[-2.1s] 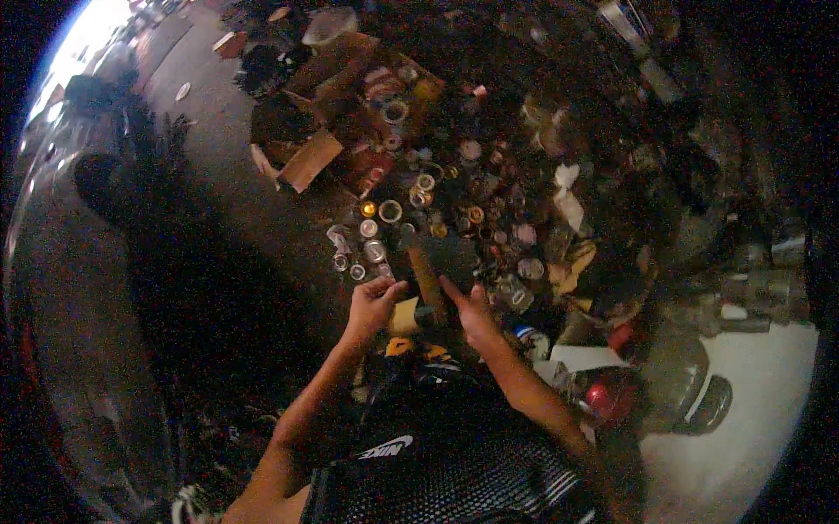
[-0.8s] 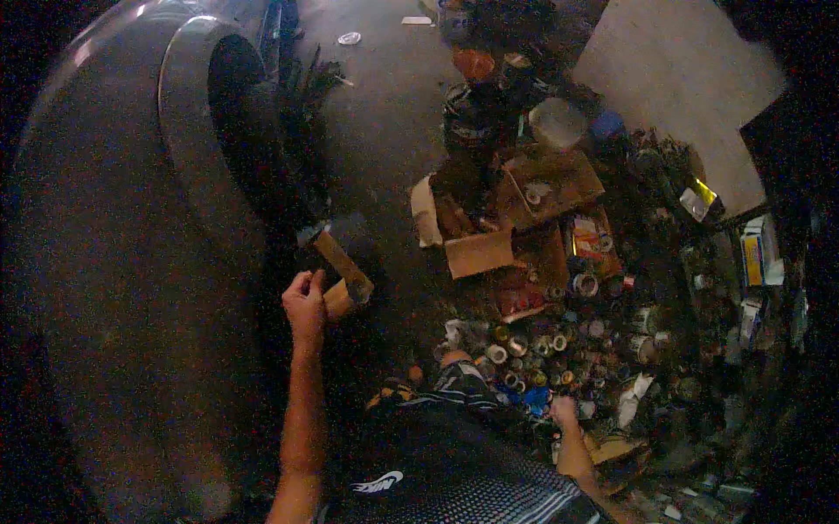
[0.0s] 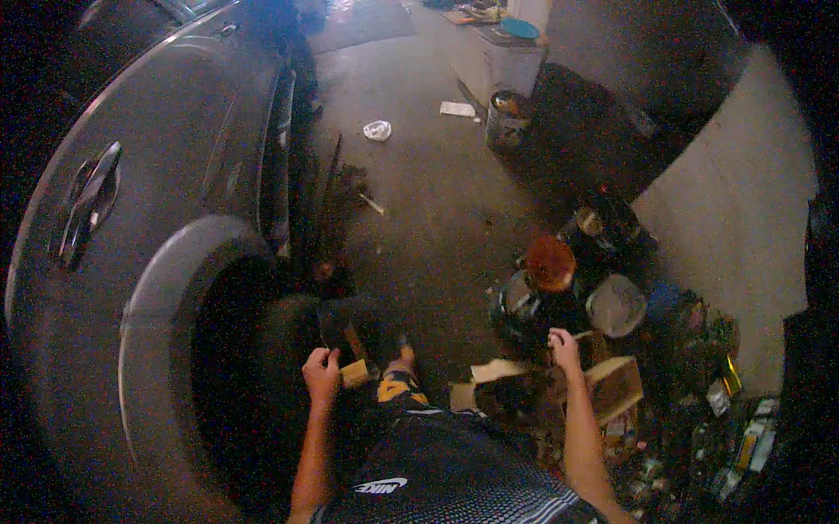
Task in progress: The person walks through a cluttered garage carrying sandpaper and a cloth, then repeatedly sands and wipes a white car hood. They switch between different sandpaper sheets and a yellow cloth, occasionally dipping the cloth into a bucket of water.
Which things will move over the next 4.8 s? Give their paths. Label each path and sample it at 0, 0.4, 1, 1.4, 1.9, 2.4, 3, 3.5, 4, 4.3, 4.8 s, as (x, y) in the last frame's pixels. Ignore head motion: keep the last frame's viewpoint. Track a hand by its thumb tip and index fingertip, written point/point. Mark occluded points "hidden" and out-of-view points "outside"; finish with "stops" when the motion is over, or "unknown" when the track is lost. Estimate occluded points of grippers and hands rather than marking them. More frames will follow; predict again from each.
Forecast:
large dark gray sandpaper sheet: (347, 321) (348, 154) (354, 48) (358, 18) outside outside outside outside outside outside outside
tan-backed sandpaper piece with curled edge: (350, 341) hidden hidden hidden outside outside outside outside outside stops
curled olive-tan sandpaper piece: (355, 373) (349, 174) (332, 176) (343, 96) (359, 3) (343, 24) outside outside outside outside outside
left hand: (337, 348)/(332, 350) (338, 153)/(333, 157) (323, 170)/(315, 176) (334, 98)/(329, 103) outside/(353, 0) (335, 22)/(330, 25) outside outside outside outside outside
right hand: (554, 335)/(552, 329) (534, 304)/(533, 311) (508, 131)/(509, 133) (478, 59)/(478, 60) (454, 50)/(455, 53) outside outside outside outside outside outside

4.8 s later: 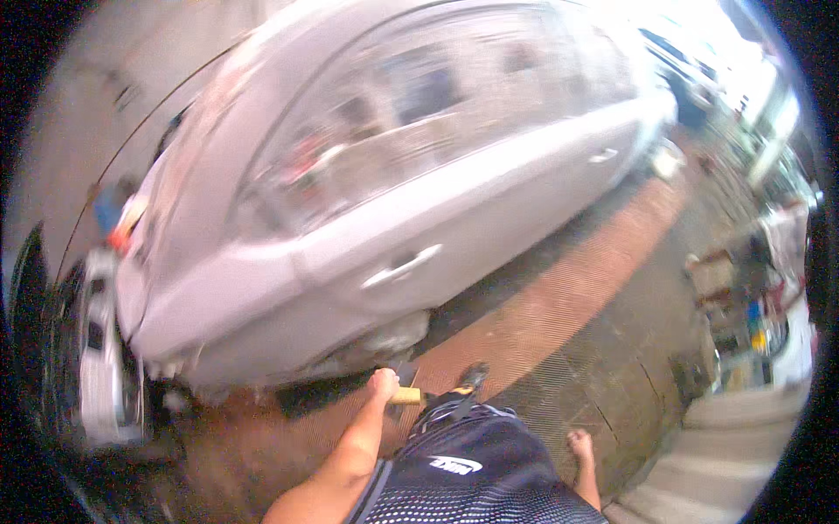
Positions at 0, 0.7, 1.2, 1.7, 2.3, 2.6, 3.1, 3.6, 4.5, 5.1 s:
large dark gray sandpaper sheet: (404, 375) (583, 225) (647, 156) (683, 137) (698, 122) (710, 114) (702, 99) (678, 78) (628, 42) (607, 33)
tan-backed sandpaper piece with curled edge: (494, 325) (583, 235) (644, 165) (678, 143) (693, 128) (706, 119) (700, 101) (670, 78) (635, 60) (626, 48)
curled olive-tan sandpaper piece: (408, 394) (575, 251) (639, 174) (674, 148) (692, 132) (703, 122) (700, 104) (676, 85) (640, 66) (632, 55)
left hand: (401, 376)/(398, 379) (573, 227)/(568, 227) (640, 163)/(637, 163) (674, 140)/(672, 140) (690, 125)/(689, 125) (703, 116)/(702, 116) (698, 100)/(696, 99) (670, 78)/(670, 80) (638, 63)/(639, 66) (629, 51)/(631, 54)
right hand: (572, 434)/(573, 433) (593, 420)/(590, 425) (691, 257)/(689, 258) (681, 287)/(678, 294) (715, 131)/(713, 132) (723, 124)/(720, 123) (709, 106)/(708, 110) (679, 81)/(676, 82) (624, 42)/(622, 44) (602, 32)/(600, 34)

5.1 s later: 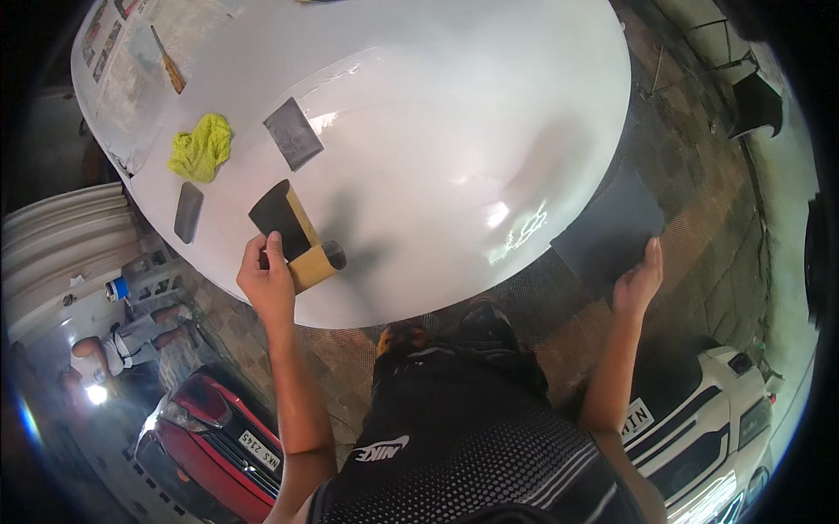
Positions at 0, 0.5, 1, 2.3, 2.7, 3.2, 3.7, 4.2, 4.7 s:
large dark gray sandpaper sheet: (608, 233) (605, 295) (537, 371) (551, 357) (541, 353) (412, 248) (213, 31) stops
tan-backed sandpaper piece with curled edge: (283, 219) (274, 183) (259, 106) (265, 111) (265, 111) (260, 90) (228, 290) (232, 300) (228, 308)
curled olive-tan sandpaper piece: (316, 265) (300, 232) (281, 139) (264, 194) (243, 137) (264, 94) (230, 294) (232, 305) (228, 312)
small gray sandpaper piece: (294, 134) (294, 134) (294, 134) (294, 134) (294, 134) (294, 134) (294, 134) (306, 89) (239, 24)
left hand: (272, 234)/(272, 238) (264, 198)/(264, 200) (254, 118)/(254, 119) (250, 194)/(243, 182) (228, 129)/(217, 118) (274, 106)/(251, 87) (231, 294)/(215, 281) (233, 307)/(219, 294) (233, 315)/(218, 304)
right hand: (655, 240)/(651, 230) (646, 309)/(650, 292) (587, 388)/(600, 373) (597, 345)/(605, 329) (592, 340)/(605, 324) (510, 240)/(528, 208) (302, 95)/(324, 42) (323, 76)/(344, 69) (266, 35)/(298, 25)

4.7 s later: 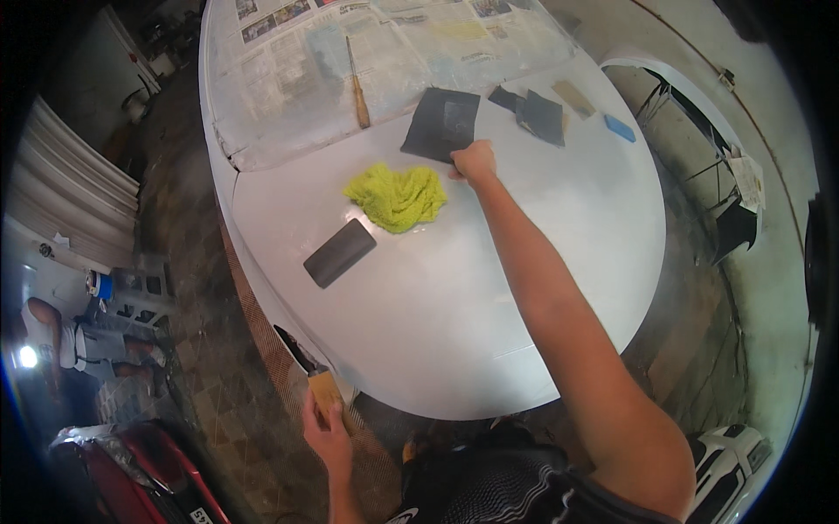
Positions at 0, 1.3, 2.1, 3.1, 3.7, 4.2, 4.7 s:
tan-backed sandpaper piece with curled edge: (325, 393) (457, 372) (593, 487) (488, 483) (488, 497) (503, 510) (513, 519)
curled olive-tan sandpaper piece: (328, 398) (458, 377) (535, 469) (479, 479) (484, 495) (500, 510) (510, 518)
small gray sandpaper piece: (458, 124) (475, 125) hidden hidden hidden hidden hidden
left hand: (336, 403)/(313, 385) (445, 378)/(440, 365) (530, 475)/(538, 442) (471, 455)/(475, 444) (483, 483)/(486, 466) (499, 505)/(512, 469) (507, 503)/(518, 485)
right hand: (455, 145)/(476, 152) (479, 359)/(472, 340) (613, 484)/(616, 469) (526, 489)/(515, 472) (523, 497)/(514, 484) (542, 503)/(536, 489) (525, 514)/(548, 488)

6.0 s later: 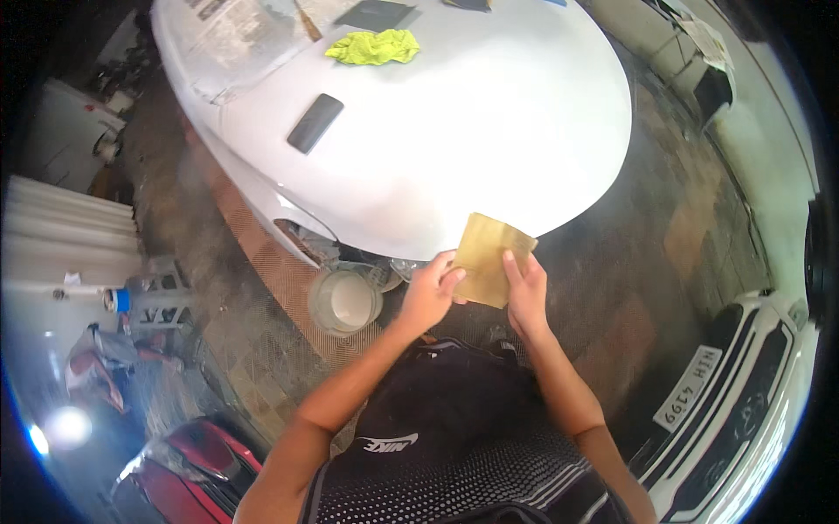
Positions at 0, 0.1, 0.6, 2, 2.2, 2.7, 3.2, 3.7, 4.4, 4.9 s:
tan-backed sandpaper piece with curled edge: (493, 261) (463, 237) (436, 206) (471, 196) (496, 171) (528, 173) (490, 163) (407, 142) (298, 158) (302, 190)
curled olive-tan sandpaper piece: (493, 261) (463, 237) (436, 206) (471, 196) (496, 171) (528, 173) (490, 163) (407, 142) (298, 158) (302, 190)
black sanding block: (315, 123) (315, 123) (315, 123) (405, 129) (489, 162) (530, 173) (493, 163) (401, 135) (294, 154) (302, 189)
yellow cloth: (374, 47) (374, 47) (374, 47) (374, 47) (374, 47) (374, 47) (374, 47) (374, 47) (377, 47) (458, 109)
left hand: (460, 272)/(457, 254) (433, 248)/(433, 229) (421, 184)/(426, 158) (410, 150)/(394, 122) (491, 191)/(483, 147) (527, 200)/(528, 157) (498, 199)/(478, 150) (406, 171)/(383, 124) (314, 174)/(279, 144) (293, 184)/(301, 177)
right hand: (505, 253)/(499, 244) (480, 229)/(476, 224) (459, 189)/(458, 181) (479, 187)/(487, 180) (496, 178)/(495, 166) (543, 184)/(530, 172) (499, 167)/(491, 157) (409, 149)/(409, 151) (359, 65)/(386, 34) (439, 131)/(459, 96)

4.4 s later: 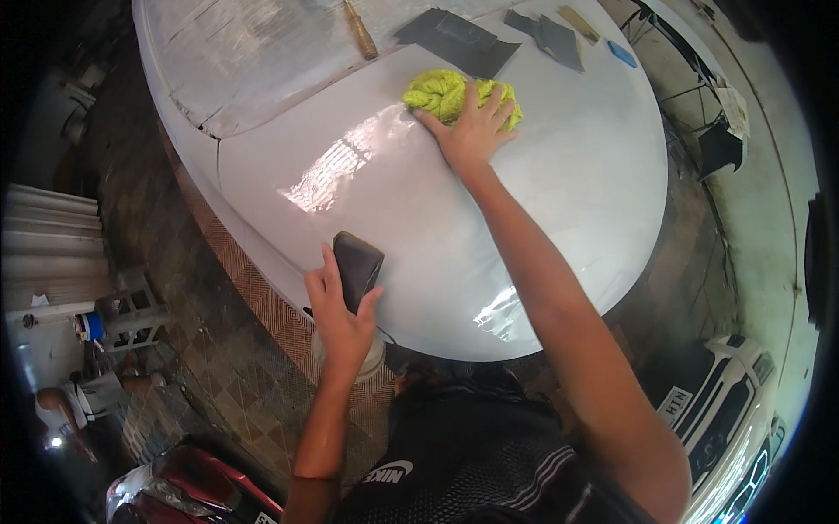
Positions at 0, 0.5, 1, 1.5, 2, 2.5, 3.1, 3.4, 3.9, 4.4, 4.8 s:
tan-backed sandpaper piece with curled edge: (355, 269) (363, 312) (501, 345) (504, 376) (554, 293) (518, 281) (594, 213) (621, 219) (622, 186) (642, 169) (645, 188)
curled olive-tan sandpaper piece: (355, 269) (363, 312) (501, 345) (504, 376) (554, 293) (518, 281) (594, 213) (621, 219) (622, 186) (642, 169) (645, 188)
black sanding block: (355, 270) (367, 313) (507, 345) (513, 378) (566, 294) (519, 281) (608, 211) (637, 215) (633, 184) (655, 166) (659, 186)
yellow cloth: (459, 101) (543, 214) (545, 221) (591, 221) (573, 213) (613, 129) (616, 129) (610, 202) (609, 83) (628, 91) (628, 91)
left hand: (377, 291)/(327, 245) (354, 309)/(354, 286) (502, 340)/(482, 322) (493, 379)/(493, 364) (565, 287)/(545, 284) (527, 247)/(509, 253) (595, 213)/(587, 203) (628, 199)/(616, 196) (611, 186)/(603, 183) (644, 169)/(643, 168) (655, 191)/(640, 195)
right hand: (426, 117)/(473, 84) (515, 233)/(544, 195) (526, 237)/(541, 209) (565, 238)/(585, 208) (564, 223)/(565, 199) (605, 137)/(611, 118) (606, 144)/(608, 122) (597, 203)/(592, 180) (599, 92)/(603, 77) (649, 167)/(632, 150) (645, 186)/(629, 185)

